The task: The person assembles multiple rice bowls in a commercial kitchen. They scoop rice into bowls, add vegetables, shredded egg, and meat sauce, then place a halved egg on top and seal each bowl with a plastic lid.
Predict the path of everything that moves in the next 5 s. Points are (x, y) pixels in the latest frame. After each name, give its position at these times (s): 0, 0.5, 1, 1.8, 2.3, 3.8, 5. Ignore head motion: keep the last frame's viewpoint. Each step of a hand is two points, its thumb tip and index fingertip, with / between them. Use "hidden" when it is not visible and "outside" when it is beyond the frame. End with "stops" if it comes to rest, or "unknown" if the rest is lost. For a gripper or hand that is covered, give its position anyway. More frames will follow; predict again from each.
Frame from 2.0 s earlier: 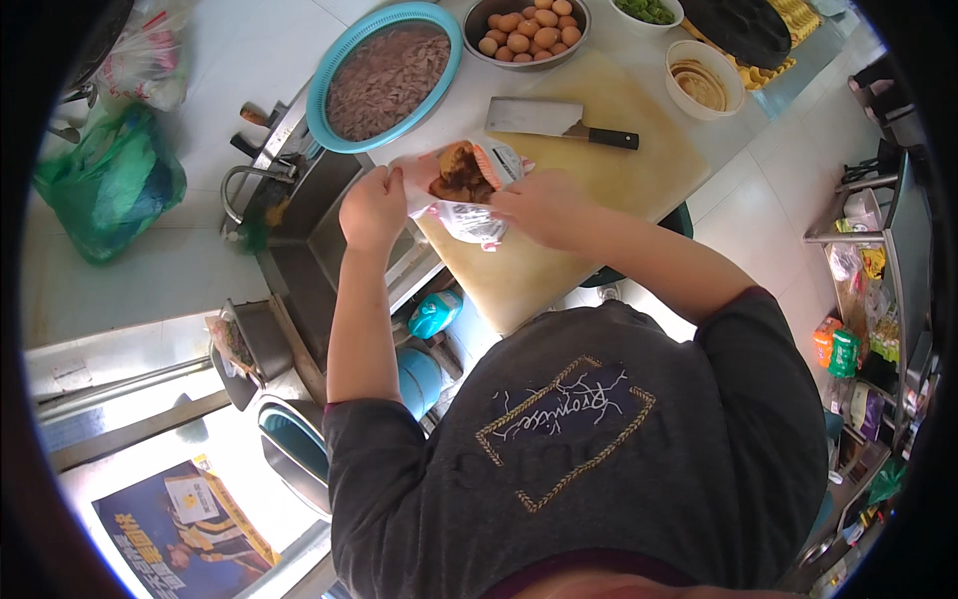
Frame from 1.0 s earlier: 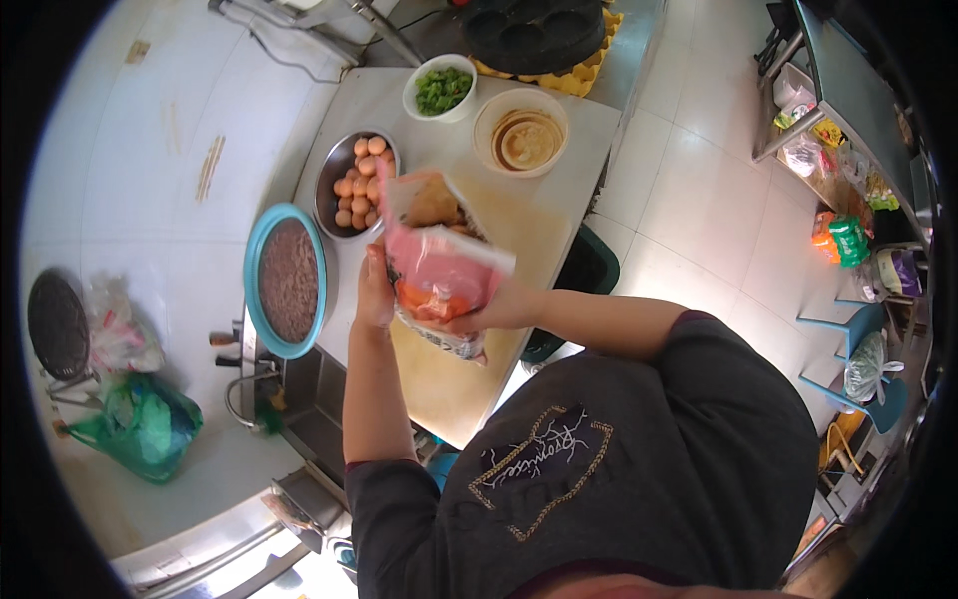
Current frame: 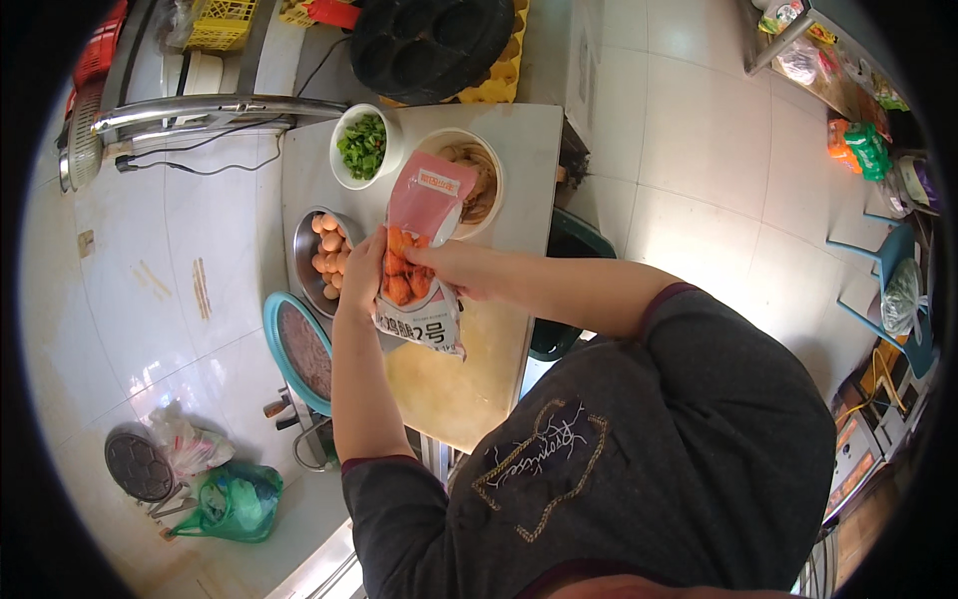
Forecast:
pink and white chicken bag: (422, 252) (449, 251) (449, 281) (426, 333) (421, 353) outside hidden
round translucent plastic tub: (467, 180) (467, 180) (467, 180) (467, 180) (505, 160) hidden hidden
left hand: (377, 227)/(401, 230) (408, 229)/(427, 228) (412, 277)/(426, 265) (414, 351)/(399, 336) (409, 380)/(395, 375) unknown
right hand: (402, 251)/(403, 263) (430, 243)/(438, 268) (441, 305)/(444, 299) (461, 299)/(457, 260) (561, 192)/(565, 169) unknown

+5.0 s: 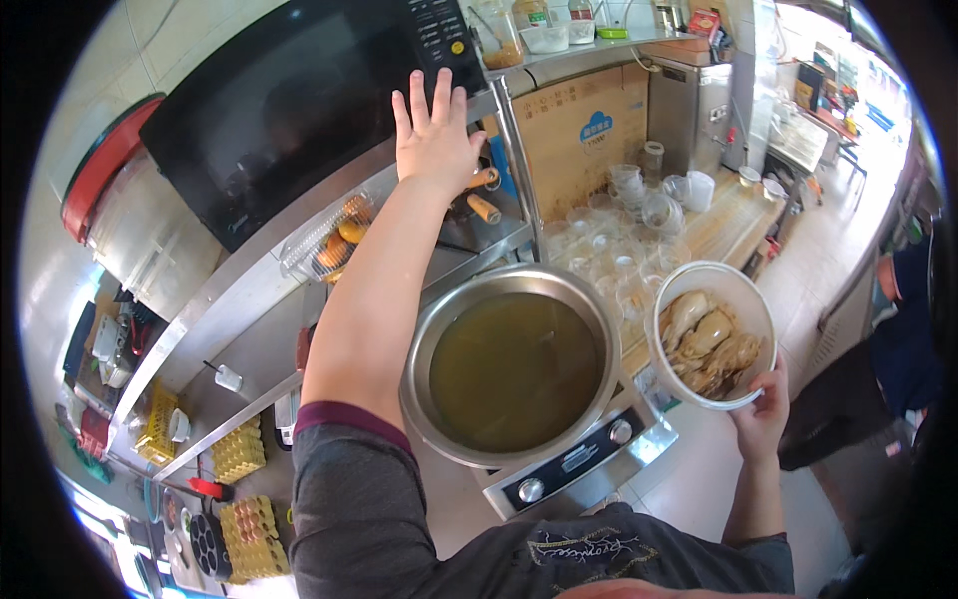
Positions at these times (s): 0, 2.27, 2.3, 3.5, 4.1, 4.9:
left hand: (476, 133)/(459, 90) (383, 534)/(329, 519) (382, 531)/(329, 518) (792, 539)/(803, 533) unknown
right hand: (724, 399)/(752, 390) outside outside outside unknown

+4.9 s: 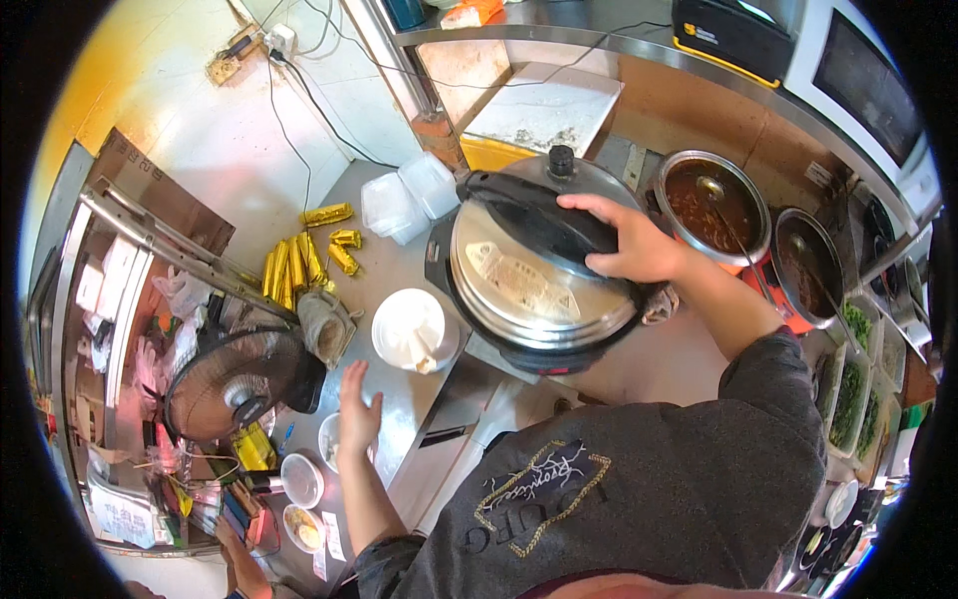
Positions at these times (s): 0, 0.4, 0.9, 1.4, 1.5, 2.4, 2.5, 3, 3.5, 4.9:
steel pressure cooker lid with black handle: (542, 252) (525, 149) (529, 156) stops
white rice paddle: (418, 344) (418, 344) (387, 298) (612, 236) (619, 257) (533, 284) (518, 248) (521, 275) (552, 295) (603, 217)
white disposable bowl: (410, 328) (410, 328) (384, 307) (364, 310) (359, 338) (375, 302) (374, 302) (376, 309) (390, 259) hidden
left hand: (379, 399)/(363, 367) (413, 376)/(413, 368) (384, 360)/(393, 346) (360, 363)/(362, 349) (363, 368)/(365, 353) (348, 329)/(365, 308) (341, 330)/(361, 307) (329, 340)/(352, 313) (364, 294)/(360, 268) (658, 381)/(654, 372)
right hand: (594, 260)/(562, 201) (556, 127)/(544, 99) (400, 324)/(383, 298) (639, 257)/(625, 238) (637, 282)/(624, 267) (548, 280)/(541, 267) (557, 266)/(551, 253) (552, 280)/(538, 263) (584, 293)/(567, 286) (618, 261)/(615, 236)

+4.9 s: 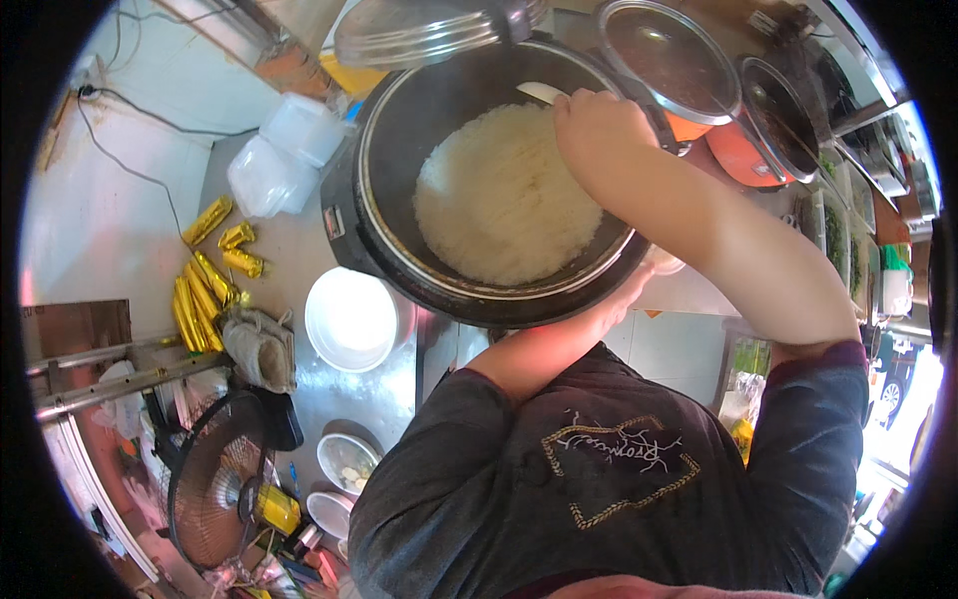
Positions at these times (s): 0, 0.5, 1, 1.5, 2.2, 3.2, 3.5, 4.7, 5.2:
white rice paddle: (542, 94) (439, 189) (519, 237) (479, 68) (873, 219) (484, 124) (453, 222) (447, 30) (863, 195)
white disposable bowl: (352, 319) (352, 319) (324, 333) (336, 156) (696, 253) (702, 204) stops
white disposable bowl: hidden hidden (367, 321) (367, 321) (367, 321) (367, 321) (355, 318) (425, 127) (729, 259)
left hand: (652, 268)/(640, 255) (326, 326)/(293, 316) (289, 350)/(293, 352) (315, 188)/(302, 157) (621, 238)/(665, 238) (499, 370)/(506, 361) (334, 342)/(306, 331) (334, 157)/(385, 116) (644, 230)/(678, 224)
right hand: (590, 150)/(574, 117) (495, 191)/(463, 175) (577, 230)/(532, 219) (558, 92)/(506, 64) (861, 207)/(834, 136) (544, 142)/(521, 132) (511, 199)/(470, 202) (539, 67)/(501, 27) (864, 176)/(819, 107)

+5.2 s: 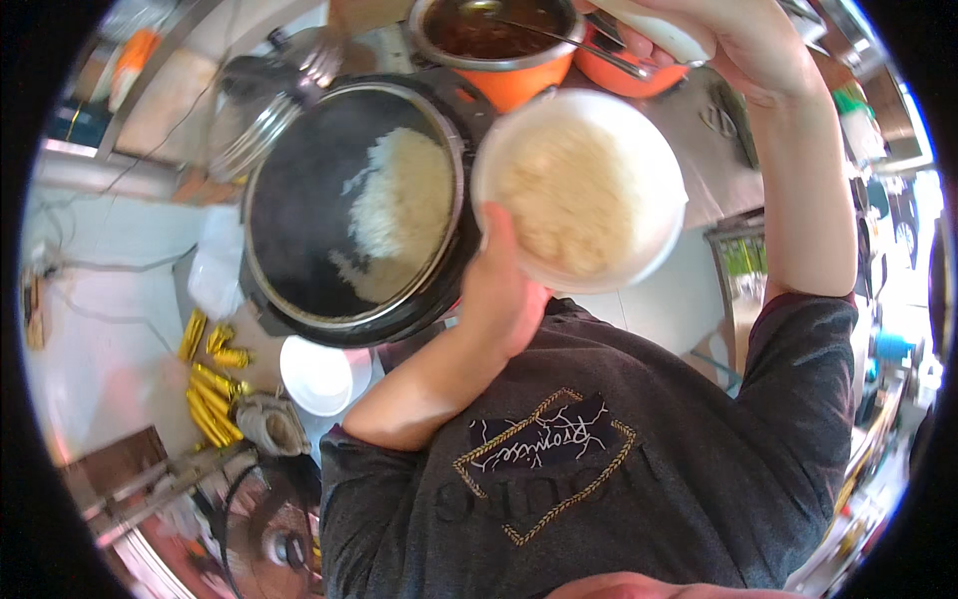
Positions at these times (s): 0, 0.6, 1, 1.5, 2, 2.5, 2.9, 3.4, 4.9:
white rice paddle: (659, 33) (366, 121) (355, 226) (334, 209) (354, 252) (388, 234) (276, 206) (275, 158) hidden
white disposable bowl: (578, 190) (644, 190) stops
white disposable bowl: (319, 373) (319, 373) (319, 373) (325, 375) (284, 404) (235, 377) (265, 231) (253, 315) (705, 171)
left hand: (484, 204)/(532, 178) (603, 305)/(609, 277) (312, 395)/(291, 392) (306, 400)/(285, 394) (295, 437)/(284, 428) (240, 430)/(234, 401) (237, 279)/(254, 240) (242, 383)/(248, 327) unknown
right hand: (625, 10)/outside (444, 125)/(409, 105) (411, 207)/(393, 203) (374, 198)/(363, 186) (384, 225)/(359, 226) (424, 202)/(403, 207) (318, 182)/(276, 180) (316, 147)/(299, 128) (734, 164)/(724, 166)

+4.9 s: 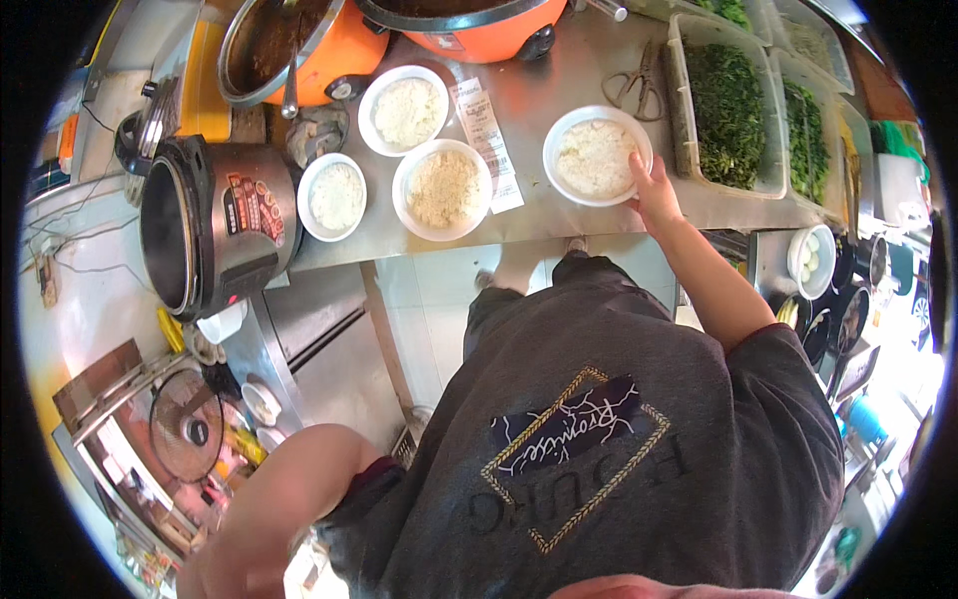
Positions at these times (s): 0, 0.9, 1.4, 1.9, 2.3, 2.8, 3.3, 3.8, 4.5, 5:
white disposable bowl: (597, 156) (562, 150) (631, 118) (671, 109) (721, 83) (784, 117) (770, 100) (780, 170) (787, 117) (810, 115)
long metal serving spoon: hidden (809, 135) (798, 96) (803, 161) (813, 159) (852, 145) (846, 140) (848, 205) stops
metal tongs: hidden (850, 186) (850, 186) (850, 186) (850, 186) (850, 186) (850, 186) (850, 186) (853, 211) (868, 194)
left hand: outside (537, 158)/(534, 155) (604, 106)/(609, 93) (643, 79)/(646, 77) (706, 51)/(698, 47) (776, 78)/(777, 89) (761, 64)/(766, 75) (785, 118)/(782, 130) (787, 73)/(791, 87) (815, 79)/(816, 93)
right hand: (633, 155)/(633, 153) (805, 179)/(804, 173) (807, 149)/(799, 120) (806, 182)/(794, 161) (818, 184)/(805, 166) (855, 206)/(852, 175) (834, 204)/(840, 176) (845, 137)/(822, 138) (846, 234)/(864, 220) (873, 220)/(875, 207)

